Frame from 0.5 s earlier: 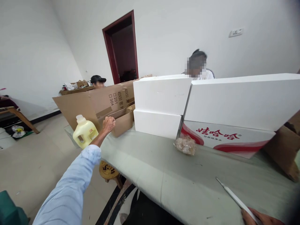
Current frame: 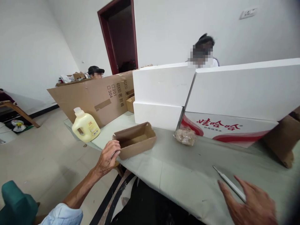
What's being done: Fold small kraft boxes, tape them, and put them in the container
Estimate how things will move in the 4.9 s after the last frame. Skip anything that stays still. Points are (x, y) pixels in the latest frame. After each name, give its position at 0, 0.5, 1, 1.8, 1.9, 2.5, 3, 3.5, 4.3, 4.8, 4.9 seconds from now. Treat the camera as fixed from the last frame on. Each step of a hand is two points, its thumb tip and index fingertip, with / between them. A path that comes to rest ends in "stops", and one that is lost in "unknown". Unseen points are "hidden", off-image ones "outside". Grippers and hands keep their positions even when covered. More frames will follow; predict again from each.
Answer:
small kraft cardboard box: (135, 140) (173, 180) (178, 174) (161, 160) (161, 157) (160, 152) (159, 152) (157, 153) (158, 153) (161, 153) (162, 153)
white craft knife: (231, 184) (231, 184) (231, 184) (229, 185) (229, 186) (211, 156) (158, 147) (146, 146) (166, 149) (206, 180) (247, 203)
strip of clear tape: hidden hidden hidden (161, 159) (162, 156) (162, 146) (162, 146) (161, 150) (161, 149) hidden hidden
left hand: (119, 151)/(121, 152) (137, 178)/(142, 184) (133, 175)/(146, 172) (137, 175)/(141, 142) (138, 172)/(141, 142) (141, 166)/(144, 145) (143, 166)/(146, 147) (143, 168)/(147, 151) (141, 167)/(145, 150) (150, 160)/(151, 143) (152, 160)/(154, 143)

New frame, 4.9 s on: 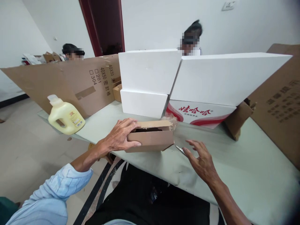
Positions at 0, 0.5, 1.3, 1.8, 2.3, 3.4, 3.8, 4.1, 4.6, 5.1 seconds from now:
small kraft cardboard box: (149, 136) (148, 137) (148, 139) (149, 139) (148, 139) (150, 139) (144, 140) (144, 142) (144, 144) (144, 147)
strip of clear tape: hidden hidden hidden hidden hidden hidden (131, 129) (137, 132) (138, 133) (140, 142)
left hand: (140, 144)/(142, 128) (140, 140)/(141, 131) (145, 129)/(145, 133) (143, 127)/(143, 132) (144, 129)/(146, 133) (143, 133)/(143, 139) (137, 124)/(134, 126) (143, 127)/(137, 129) (143, 131)/(139, 132) (144, 137)/(139, 139)
right hand: (184, 148)/(184, 143) (163, 135)/(165, 125) (159, 133)/(159, 136) (159, 132)/(158, 135) (158, 132)/(158, 135) (158, 132)/(156, 125) (159, 139)/(157, 130) (160, 142)/(157, 133) (160, 144)/(158, 135) (160, 151)/(159, 142)

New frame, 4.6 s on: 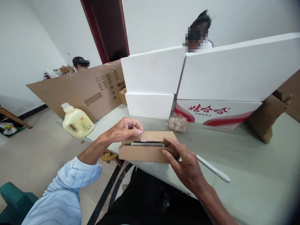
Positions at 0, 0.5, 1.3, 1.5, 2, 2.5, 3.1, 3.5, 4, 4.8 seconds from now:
small kraft cardboard box: (148, 148) (147, 151) (148, 151) (148, 151) (148, 150) (148, 151) (148, 153) (147, 158) (145, 159) (159, 154)
strip of clear tape: (141, 137) (142, 146) (148, 145) (147, 146) (147, 147) (147, 147) (148, 146) (144, 134) (155, 120) (181, 122)
left hand: (146, 134)/(142, 135) (146, 141)/(142, 142) (149, 142)/(148, 144) (149, 142)/(149, 144) (144, 150)/(150, 148) (141, 145)/(149, 149) (149, 145)/(149, 151) (147, 133)/(143, 138) (156, 120)/(154, 123) (179, 123)/(178, 125)
right hand: (165, 148)/(163, 138) (166, 156)/(164, 145) (166, 153)/(163, 144) (165, 153)/(162, 144) (166, 153)/(163, 144) (165, 154)/(163, 143) (165, 157)/(162, 146) (165, 164)/(163, 153) (165, 169)/(162, 158) (168, 169)/(166, 161)

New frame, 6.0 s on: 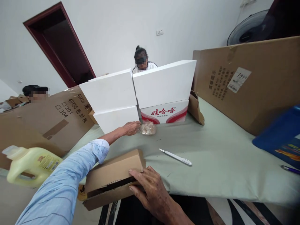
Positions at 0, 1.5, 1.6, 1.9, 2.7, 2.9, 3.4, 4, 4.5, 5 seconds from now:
small kraft cardboard box: (114, 179) (124, 172) (121, 173) (117, 167) (122, 178) (122, 177) (122, 180) (120, 186) (125, 175) (126, 177)
left hand: (138, 128)/(141, 128) (151, 127)/(149, 125) (150, 122)/(147, 122) (127, 122)/(131, 120) (100, 167)/(109, 165) (102, 165)/(113, 157) (105, 185)/(114, 164) (98, 192)/(91, 164) (105, 165)/(89, 155) (106, 160)/(87, 154)
right hand: (132, 183)/(129, 172) (130, 182)/(128, 171) (131, 181)/(128, 170) (135, 165)/(131, 155) (138, 168)/(143, 168) (137, 174)/(146, 174) (142, 204)/(135, 187) (142, 176)/(146, 157) (146, 186)/(150, 170) (149, 198)/(162, 206)

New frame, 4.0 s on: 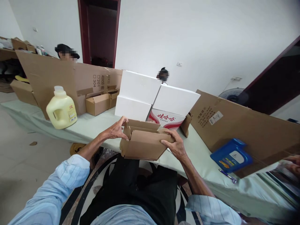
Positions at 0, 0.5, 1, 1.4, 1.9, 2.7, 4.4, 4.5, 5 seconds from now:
small kraft cardboard box: (144, 141) (145, 140) (147, 141) (151, 139) (224, 142) hidden hidden hidden (193, 123)
left hand: (129, 140)/(127, 124) (131, 130)/(123, 119) (132, 127)/(122, 118) (136, 126)/(125, 112) (136, 133)/(134, 130) (134, 142)/(132, 143) (132, 137)/(133, 135) (123, 126)/(123, 122) (102, 102)/(97, 101)
right hand: (160, 139)/(163, 132) (159, 146)/(158, 143) (158, 154)/(162, 161) (162, 159)/(160, 163) (216, 163)/(212, 173) unknown

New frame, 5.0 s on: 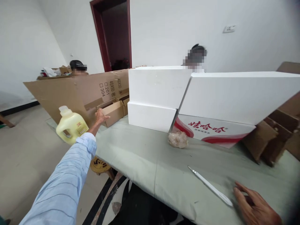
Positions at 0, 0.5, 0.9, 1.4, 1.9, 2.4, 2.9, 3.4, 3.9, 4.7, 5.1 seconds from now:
small kraft cardboard box: (112, 113) (118, 126) (144, 148) (146, 151) (149, 146) (147, 144) (144, 154) (142, 155) (150, 154) (151, 155) (149, 153)
left hand: (111, 114)/(105, 113) (112, 127)/(109, 128) (153, 163)/(148, 167) (138, 155)/(140, 150) (146, 185)/(153, 157) (148, 174)/(147, 157) (122, 162)/(124, 149) (125, 187)/(126, 162) (124, 179)/(122, 145) (133, 174)/(134, 158) (135, 164)/(139, 153)
right hand: (236, 189)/(234, 188) (215, 179)/(214, 175) (161, 181)/(167, 162) (154, 173)/(161, 157) (148, 176)/(152, 160) (153, 181)/(155, 163) (163, 169)/(166, 154) (162, 170)/(160, 164) (175, 171)/(170, 169) (168, 174)/(170, 162) (156, 172)/(153, 159)

